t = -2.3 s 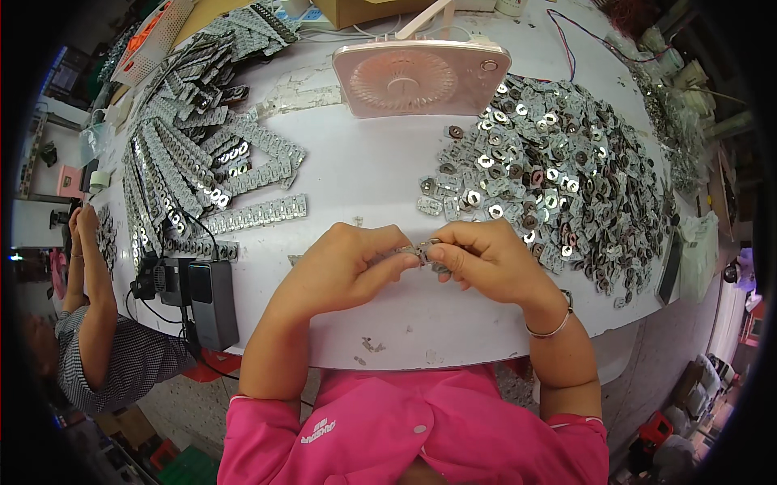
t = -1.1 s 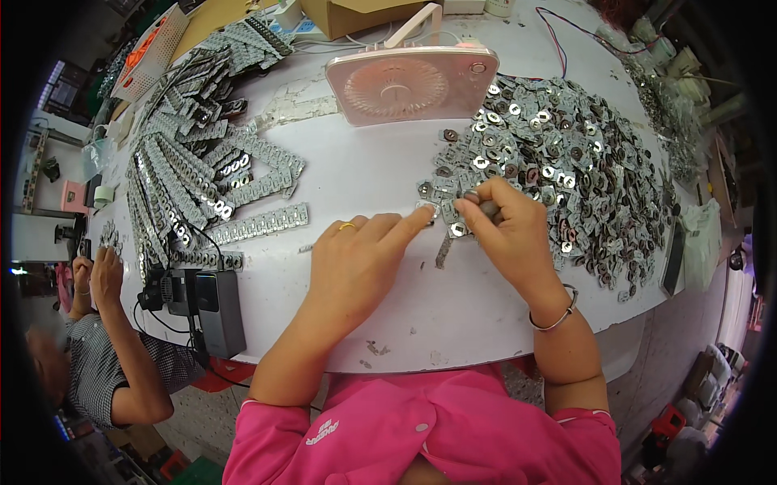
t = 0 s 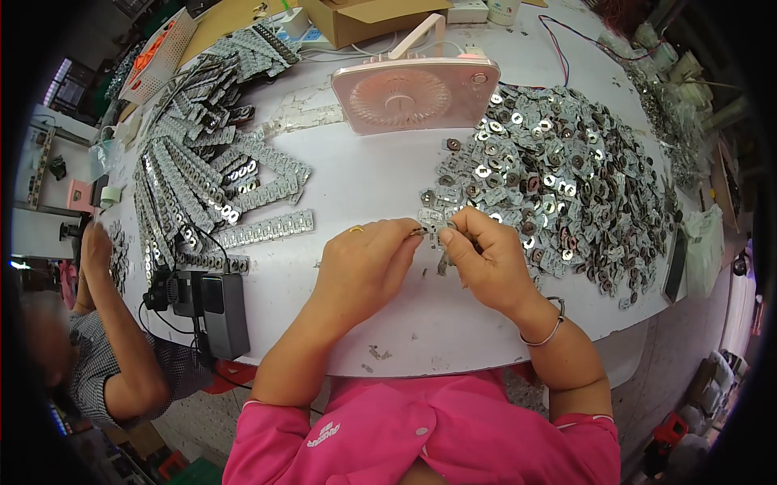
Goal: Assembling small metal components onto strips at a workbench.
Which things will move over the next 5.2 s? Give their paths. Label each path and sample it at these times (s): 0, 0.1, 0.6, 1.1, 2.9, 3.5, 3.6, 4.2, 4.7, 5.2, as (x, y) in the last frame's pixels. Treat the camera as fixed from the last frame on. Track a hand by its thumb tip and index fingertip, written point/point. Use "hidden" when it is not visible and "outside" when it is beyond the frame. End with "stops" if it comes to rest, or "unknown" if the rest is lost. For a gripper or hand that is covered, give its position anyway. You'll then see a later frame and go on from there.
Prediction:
short grey metal component strip: (382, 240) (382, 240) (387, 237) (392, 262) (398, 258) (395, 246) (394, 243) (403, 234) (396, 246) (396, 260)
handful of small metal pieces: (465, 241) (465, 242) (469, 224) (447, 254) (457, 265) (457, 238) (458, 235) (473, 233) (456, 255) (457, 272)
left hand: (413, 243)/(413, 231) (409, 241)/(413, 228) (402, 248)/(416, 220) (404, 269)/(399, 268) (413, 263)/(415, 250) (420, 250)/(424, 237) (418, 246)/(423, 233) (414, 246)/(427, 227) (407, 255)/(405, 237) (405, 269)/(412, 250)
right hand: (443, 235)/(449, 245) (442, 236)/(448, 246) (458, 226)/(458, 220) (444, 254)/(442, 259) (450, 253)/(449, 258) (444, 232)/(452, 238) (445, 230)/(453, 238) (452, 224)/(460, 235) (449, 249)/(448, 254) (446, 261)/(447, 268)

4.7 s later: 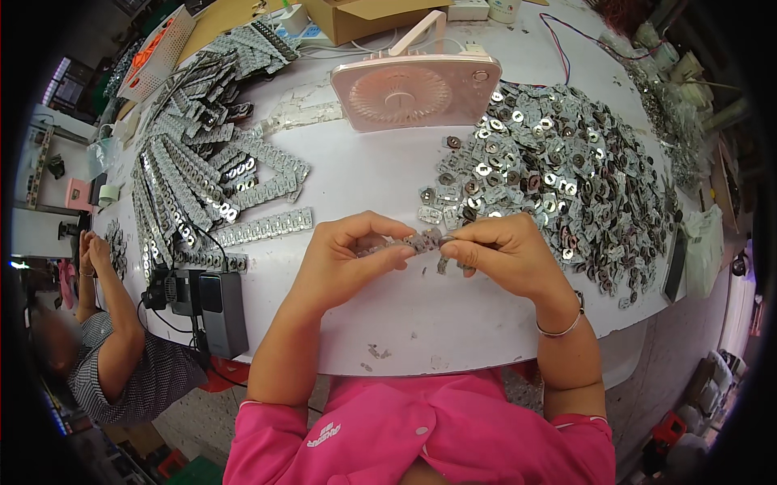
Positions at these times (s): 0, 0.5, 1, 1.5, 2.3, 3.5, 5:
short grey metal component strip: (396, 245) (396, 259) (401, 245) (406, 239) (409, 254) (406, 235) (420, 225)
handful of small metal pieces: (456, 253) (458, 271) (461, 243) (464, 239) (451, 272) (463, 234) (463, 238)
left hand: (407, 254)/(405, 236) (405, 267)/(412, 249) (417, 248)/(423, 232) (425, 247)/(433, 229) (416, 257)/(415, 247) (420, 241)/(421, 222) (417, 240)/(413, 223)
right hand: (450, 248)/(449, 252) (446, 260)/(447, 267) (450, 232)/(451, 242) (455, 223)/(456, 235) (443, 252)/(436, 263) (456, 231)/(454, 227) (449, 232)/(448, 242)

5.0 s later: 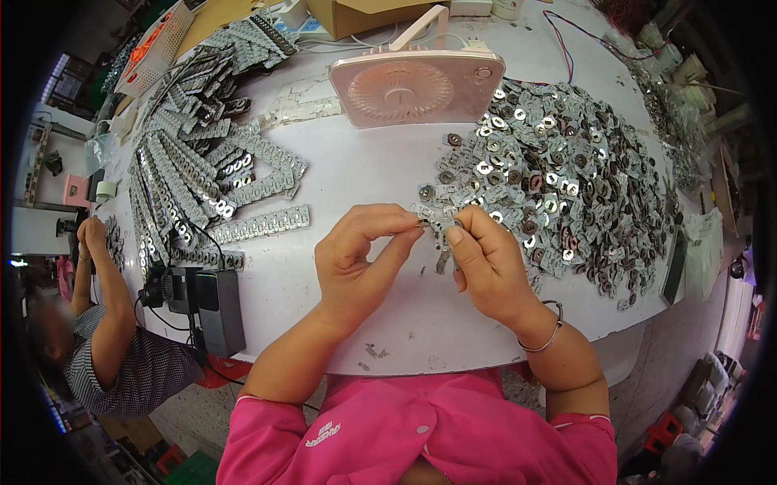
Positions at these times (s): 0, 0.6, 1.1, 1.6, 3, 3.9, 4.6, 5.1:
short grey metal component strip: (419, 224) (419, 231) (424, 232) (424, 251) (431, 235) (435, 228) (431, 242) (434, 242)
handful of small metal pieces: (463, 238) (471, 243) (470, 253) (452, 271) (460, 257) (451, 261) stops
left hand: (415, 240)/(412, 223) (422, 239)/(422, 225) (418, 239)/(411, 225) (417, 255)/(417, 243) (418, 245)/(417, 232) (414, 243)/(417, 227) (419, 255)/(425, 232) (418, 248)/(427, 227)
right hand: (449, 232)/(447, 241) (455, 238)/(454, 242) (455, 235)/(447, 234) (444, 248)/(438, 258) (448, 242)/(442, 246) (446, 231)/(446, 248) (445, 251)/(440, 259) (443, 237)/(437, 253)

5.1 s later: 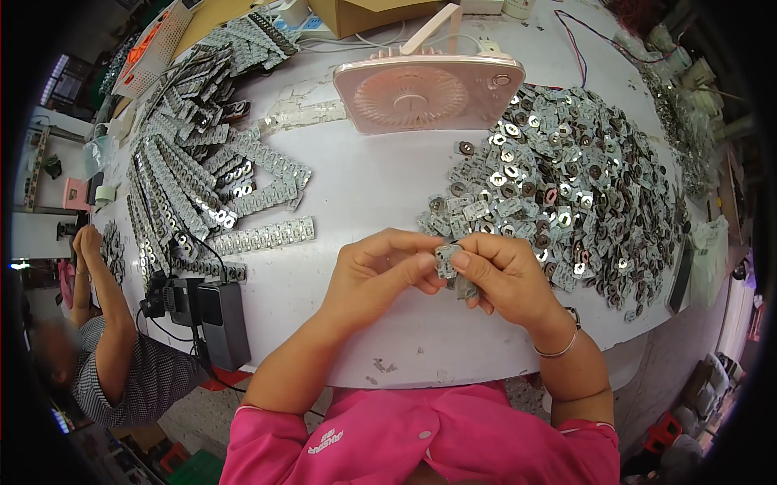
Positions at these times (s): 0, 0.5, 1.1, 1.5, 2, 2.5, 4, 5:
short grey metal component strip: (444, 258) (464, 258) hidden hidden hidden hidden hidden hidden
long grey metal component strip: (262, 236) (262, 236) (261, 246) (288, 248) (338, 256) (334, 264) (369, 264) (358, 280)
handful of small metal pieces: (464, 284) (502, 247) (427, 218) (468, 218) (472, 233) (453, 263) (490, 222) (464, 278)
left hand: (428, 265)/(437, 243) (448, 269)/(448, 260) (293, 234)/(305, 213) (354, 228)/(362, 219) (432, 255)/(433, 248) (409, 264)/(405, 257) (437, 250)/(445, 234) (423, 278)/(412, 277)
right hand: (454, 254)/(447, 269) (493, 232)/(499, 242) (435, 223)/(414, 222) (469, 216)/(457, 220) (469, 233)/(464, 239) (449, 267)/(445, 257) (491, 214)/(491, 236) (462, 276)/(459, 280)

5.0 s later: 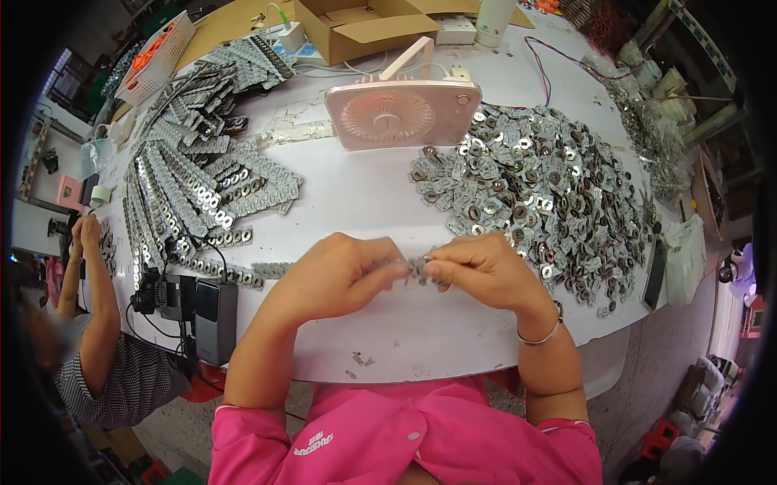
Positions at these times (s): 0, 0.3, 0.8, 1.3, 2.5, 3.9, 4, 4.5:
long grey metal component strip: (340, 269) (349, 275) (346, 251) (356, 245) (354, 251) (357, 260) (356, 266) (363, 268)
handful of small metal pieces: (435, 272) (437, 279) (445, 248) (465, 221) (476, 237) (446, 261) (442, 266) (442, 282)
left hand: (397, 271)/(388, 272) (404, 280)/(404, 280) (412, 244)/(405, 238) (403, 247)/(424, 225) (408, 250)/(409, 213) (400, 262)/(401, 250) (399, 271)/(401, 257) (405, 280)/(412, 270)
right hand: (432, 268)/(430, 275) (433, 251)/(426, 272) (441, 240)/(441, 255) (461, 217)/(468, 218) (461, 249)/(469, 232) (447, 247)/(442, 250) (439, 252)/(434, 253) (434, 262)/(429, 272)

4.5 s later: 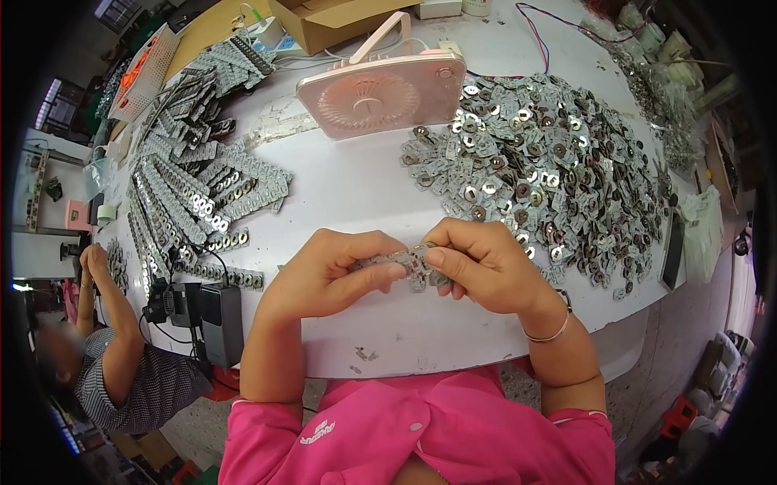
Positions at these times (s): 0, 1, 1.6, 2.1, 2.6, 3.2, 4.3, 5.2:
long grey metal component strip: (354, 263) (354, 246) (358, 247) (351, 259) (356, 247) (355, 243) (360, 243) (364, 252)
handful of small metal pieces: (438, 274) (451, 242) (452, 230) (445, 255) (447, 234) (462, 216) (453, 241) (447, 246)
left hand: (399, 274)/(407, 262) (413, 239)/(407, 224) (408, 241)/(409, 218) (401, 257)/(393, 256) (411, 246)/(410, 231) (407, 238)/(416, 218) (403, 242)/(406, 231) (395, 251)/(390, 243)
right hand: (428, 254)/(425, 263) (442, 225)/(444, 232) (441, 232)/(438, 223) (432, 255)/(431, 260) (438, 226)/(440, 236) (443, 216)/(452, 224) (431, 232)/(442, 235) (434, 245)/(434, 241)

